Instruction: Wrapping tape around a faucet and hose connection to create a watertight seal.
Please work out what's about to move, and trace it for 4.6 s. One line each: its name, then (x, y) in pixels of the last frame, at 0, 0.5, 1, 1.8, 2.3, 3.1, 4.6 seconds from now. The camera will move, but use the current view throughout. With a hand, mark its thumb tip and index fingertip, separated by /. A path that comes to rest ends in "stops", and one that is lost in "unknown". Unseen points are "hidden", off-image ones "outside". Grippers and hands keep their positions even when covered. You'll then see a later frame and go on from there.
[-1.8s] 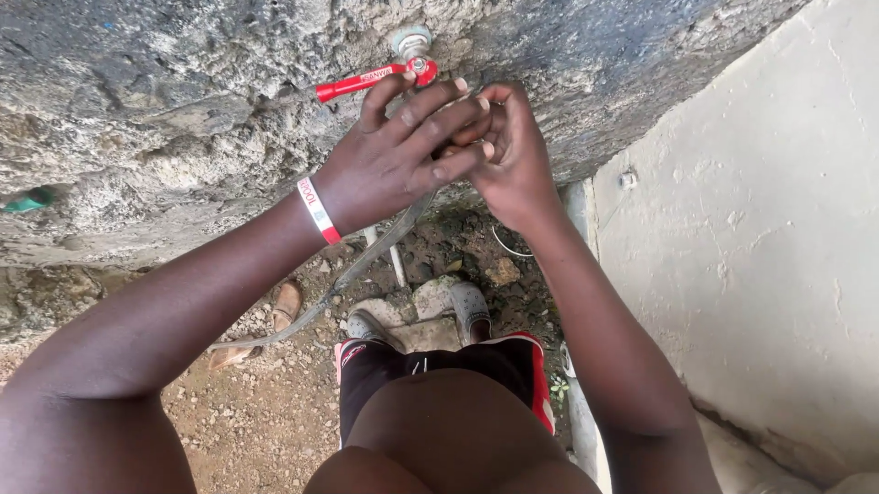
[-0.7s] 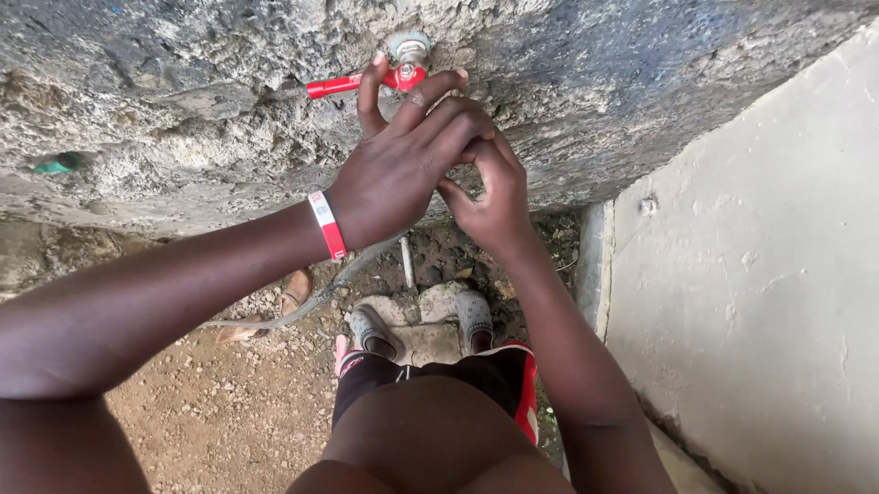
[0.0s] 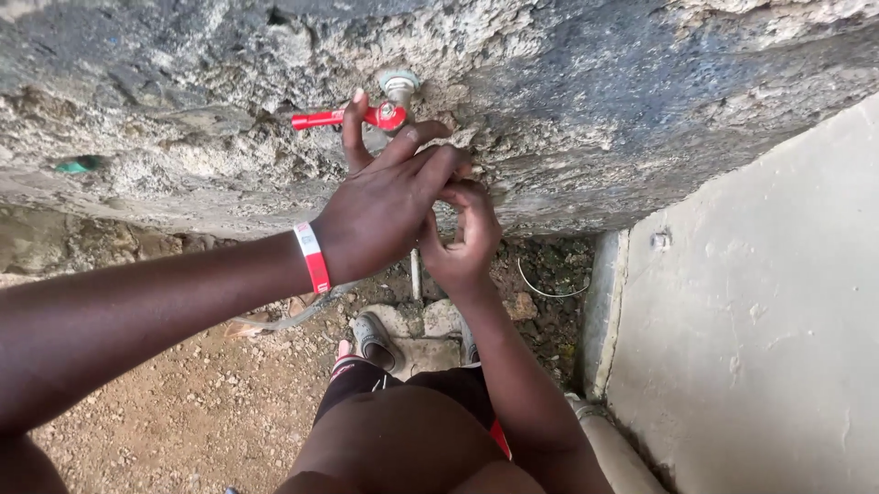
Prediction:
left hand: (430, 202)/(459, 170) (435, 199)/(463, 176) (432, 193)/(458, 174) (420, 191)/(433, 181) (424, 187)/(456, 140) (426, 194)/(428, 133) (420, 195)/(367, 131)

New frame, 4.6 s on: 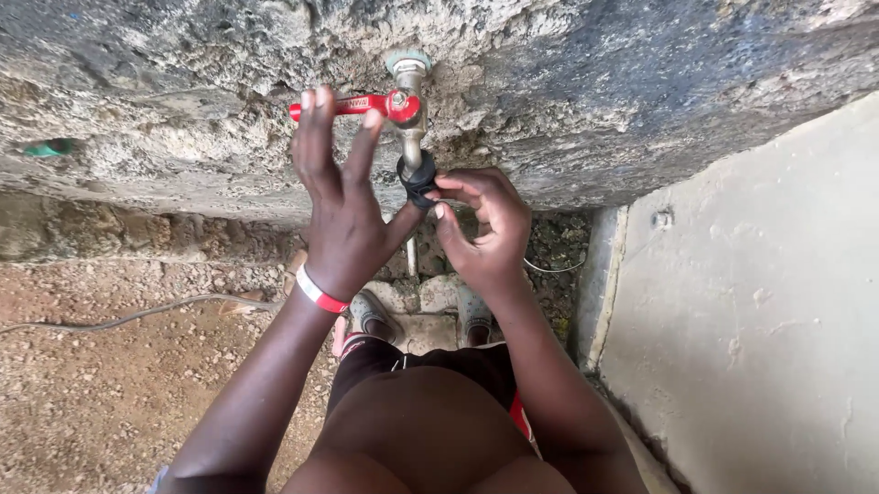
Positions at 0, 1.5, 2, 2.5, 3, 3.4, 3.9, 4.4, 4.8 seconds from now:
black rubber tape strip: (418, 182) (414, 184) (420, 179) (425, 183) (424, 178) (432, 172) (430, 181) (427, 183) (449, 183)
left hand: (426, 185)/(371, 122) (423, 190)/(404, 168) (420, 191)/(404, 171) (428, 197)/(400, 170) (403, 204)/(400, 163) (404, 189)/(395, 178) (419, 218)/(421, 235) (440, 282)/(450, 261) (482, 277)/(483, 270)
right hand: (439, 202)/(442, 179) (449, 190)/(436, 183) (456, 142)/(447, 144) (452, 188)/(438, 173) (457, 174)/(439, 179) (441, 156)/(423, 161) (467, 196)/(441, 209) (415, 219)/(438, 244) (452, 218)/(474, 249)

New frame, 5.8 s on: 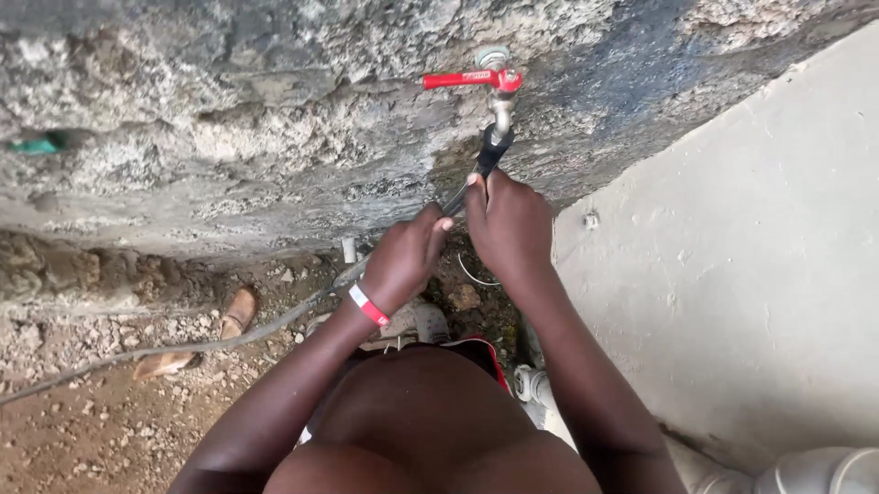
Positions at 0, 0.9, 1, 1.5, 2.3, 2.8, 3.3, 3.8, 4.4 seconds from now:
black rubber tape strip: (488, 159) (490, 160) (492, 156) (481, 155) (502, 150) (520, 163) (524, 197) (497, 130) (463, 179)
left hand: (443, 224)/(446, 230) (478, 136)/(488, 148) (484, 134)/(492, 150) (446, 134)/(456, 132) (491, 159)/(473, 148) (497, 157)/(478, 153) (512, 147)/(497, 154) (493, 148)/(480, 148) (483, 152)/(468, 146)
right hand: (473, 182)/(486, 208) (498, 148)/(482, 131) (486, 143)/(469, 133) (499, 133)/(491, 149) (523, 153)/(528, 166) (572, 177)/(573, 202) (555, 265)/(573, 294) (413, 146)/(434, 165) (460, 118)/(462, 131)

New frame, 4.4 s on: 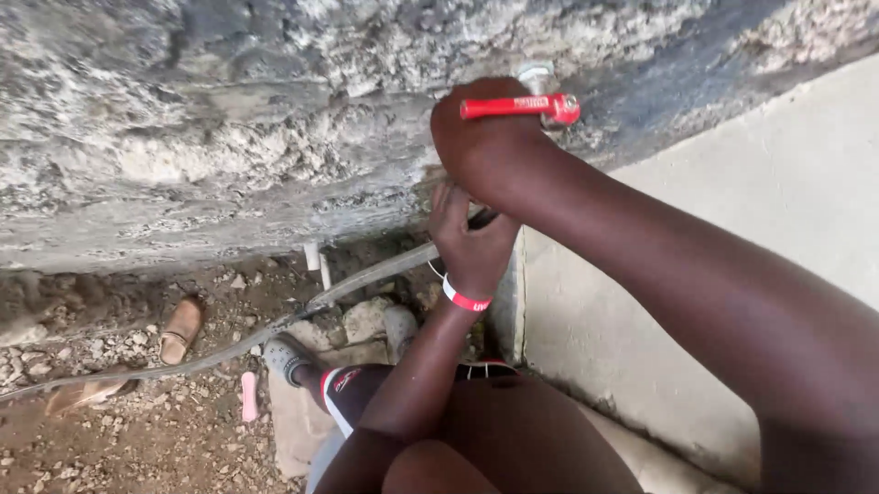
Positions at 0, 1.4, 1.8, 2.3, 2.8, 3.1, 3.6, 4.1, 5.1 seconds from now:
black rubber tape strip: (482, 217) (514, 183) (492, 184) (532, 186) (531, 190) (531, 192) (531, 194) (532, 197) (521, 187)
left hand: (510, 188)/(496, 183) (531, 189)/(492, 175) (516, 190)/(477, 179) (539, 191)/(489, 140) (536, 202)/(542, 157) (550, 187)/(582, 172) (541, 199)/(562, 172) (537, 192)/(548, 178) (529, 199)/(510, 170)
right hand: (475, 142)/(478, 158) (512, 185)/(492, 165) (489, 190)/(481, 185) (567, 199)/(566, 216) (555, 196)/(563, 225) (568, 209)/(540, 216) (529, 214)/(540, 222) (523, 209)/(557, 193) (568, 178)/(556, 176)

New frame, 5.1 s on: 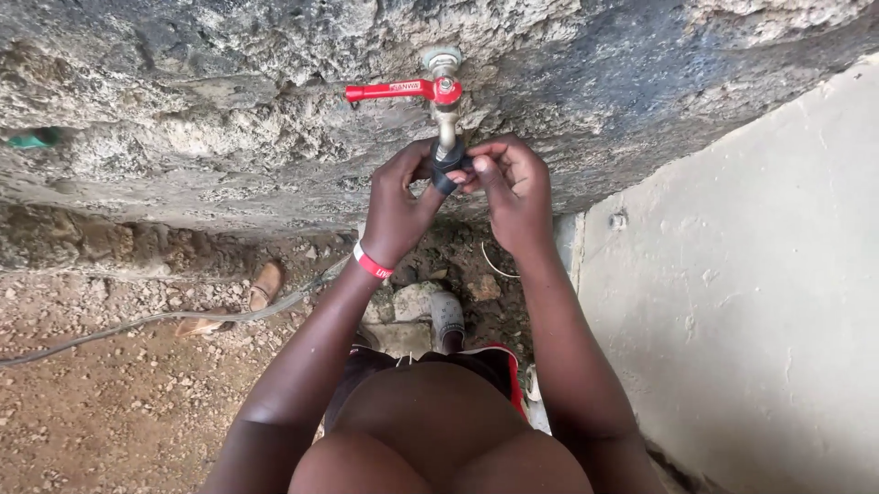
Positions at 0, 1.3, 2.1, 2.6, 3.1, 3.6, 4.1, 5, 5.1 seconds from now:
left hand: (461, 178)/(443, 150) (460, 173)/(449, 148) (454, 173)/(420, 124) (440, 159)/(434, 130) (456, 166)/(431, 148) (456, 171)/(416, 126) (455, 178)/(440, 143) (461, 176)/(442, 158) (458, 177)/(440, 165)
right hand: (484, 159)/(476, 157) (474, 159)/(477, 167) (461, 172)/(467, 189) (434, 183)/(448, 191) (475, 211)/(469, 202) (452, 189)/(466, 179) (468, 194)/(472, 168) (480, 156)/(482, 154) (472, 151)/(475, 148)

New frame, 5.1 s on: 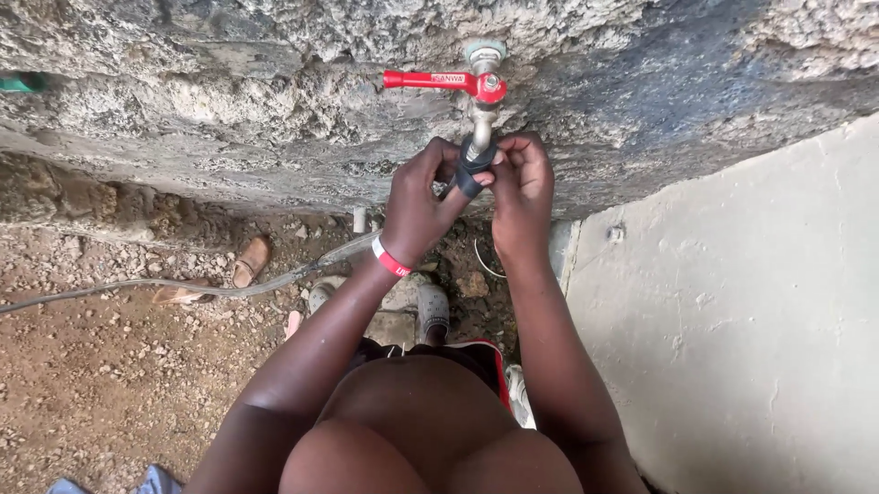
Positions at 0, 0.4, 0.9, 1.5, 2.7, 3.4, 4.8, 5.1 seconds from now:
left hand: (482, 179)/(464, 164) (477, 180)/(461, 164) (486, 179)/(479, 155) (488, 179)/(475, 161) (471, 177)/(450, 192) (468, 177)/(452, 185) (471, 185)/(468, 171) (472, 180)/(476, 163)
right hand: (499, 153)/(503, 151) (478, 204)/(497, 177) (489, 195)/(495, 165) (482, 166)/(472, 159) (494, 175)/(485, 202) (501, 179)/(494, 205) (505, 190)/(497, 174) (486, 189)/(492, 163)

